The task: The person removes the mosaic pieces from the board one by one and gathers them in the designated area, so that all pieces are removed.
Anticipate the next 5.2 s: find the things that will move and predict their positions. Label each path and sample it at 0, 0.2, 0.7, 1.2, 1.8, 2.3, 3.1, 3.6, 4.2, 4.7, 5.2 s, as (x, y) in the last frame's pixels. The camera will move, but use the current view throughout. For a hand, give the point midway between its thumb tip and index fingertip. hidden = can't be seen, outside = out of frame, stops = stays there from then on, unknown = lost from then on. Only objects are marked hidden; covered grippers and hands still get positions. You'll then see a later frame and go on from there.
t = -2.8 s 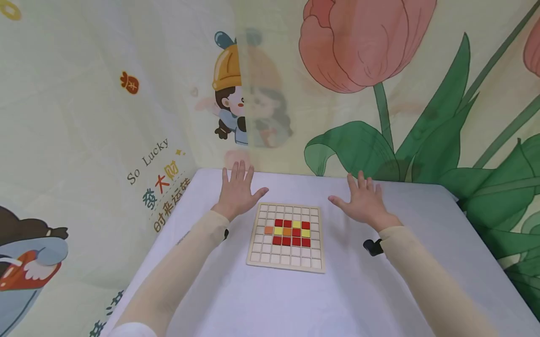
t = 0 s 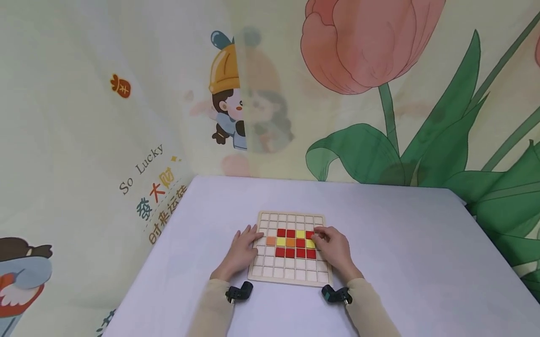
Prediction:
red square mosaic tile: (310, 235) (310, 235) (310, 235) (309, 235) (309, 234) (310, 234) (314, 231) (333, 226) (351, 226) (351, 227) (344, 229)
right hand: (313, 234) (312, 235) (310, 235) (310, 234) (309, 234) (309, 233) (313, 230) (333, 226) (352, 226) (353, 226) (346, 226)

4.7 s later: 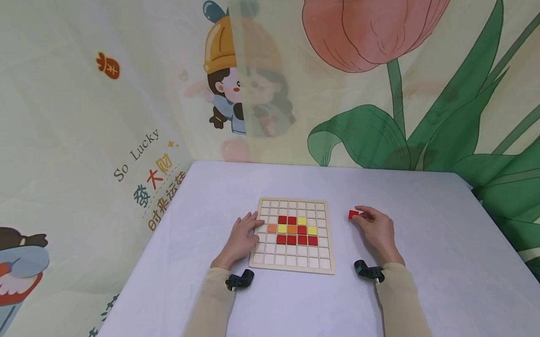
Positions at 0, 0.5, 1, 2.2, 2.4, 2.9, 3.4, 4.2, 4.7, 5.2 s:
right hand: (356, 213) (349, 213) (347, 215) (347, 215) (349, 214) (331, 217) (318, 226) (313, 232) stops

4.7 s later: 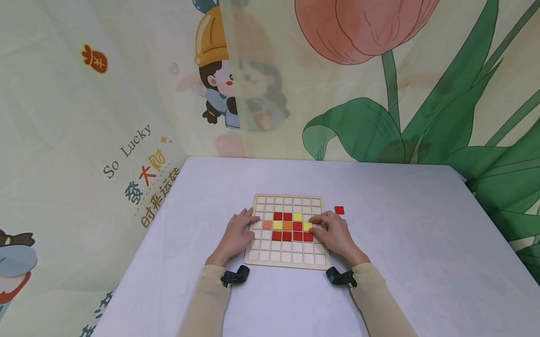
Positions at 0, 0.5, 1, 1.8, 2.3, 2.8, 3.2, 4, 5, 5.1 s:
yellow square mosaic tile: (307, 227) (308, 226) (307, 227) (308, 227) (308, 226) (327, 218) (348, 213) (354, 210) stops
right hand: (308, 227) (309, 227) (309, 228) (309, 228) (310, 226) (329, 215) (352, 211) (359, 206) stops

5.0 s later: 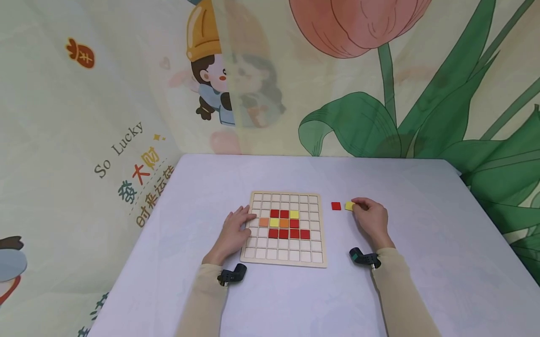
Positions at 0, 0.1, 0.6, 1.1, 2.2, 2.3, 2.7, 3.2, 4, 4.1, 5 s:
right hand: (354, 204) (355, 204) (354, 202) (359, 200) (336, 213) (332, 214) (318, 221) (308, 230) (305, 235) stops

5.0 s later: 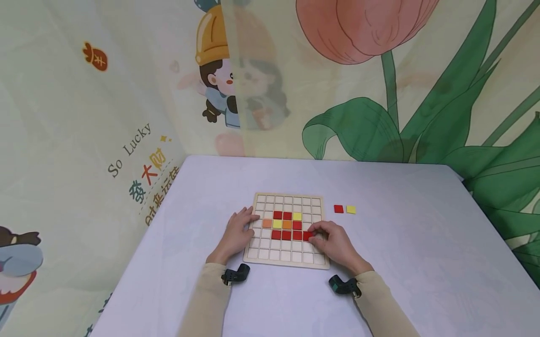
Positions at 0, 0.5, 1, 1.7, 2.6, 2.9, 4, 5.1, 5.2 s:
red square mosaic tile: (308, 235) (313, 231) (338, 220) (359, 213) stops
right hand: (308, 237) (315, 230) (342, 218) (363, 211) (367, 208) (368, 207) (364, 206) (315, 224) (312, 226)

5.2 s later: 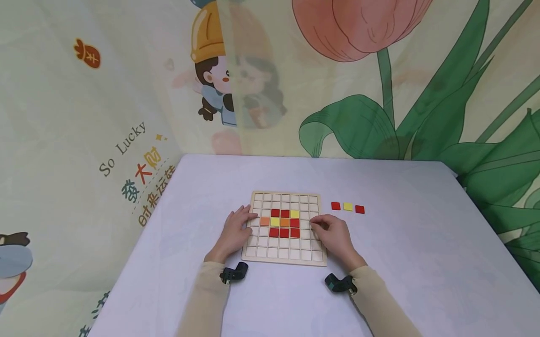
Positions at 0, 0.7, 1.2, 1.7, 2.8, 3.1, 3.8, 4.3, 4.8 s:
red square mosaic tile: (294, 233) (294, 233) (294, 233) (295, 233) (305, 225) (320, 219) (336, 217) stops
right hand: (310, 224) (297, 232) (296, 233) (295, 233) (306, 224) (321, 218) (339, 214) stops

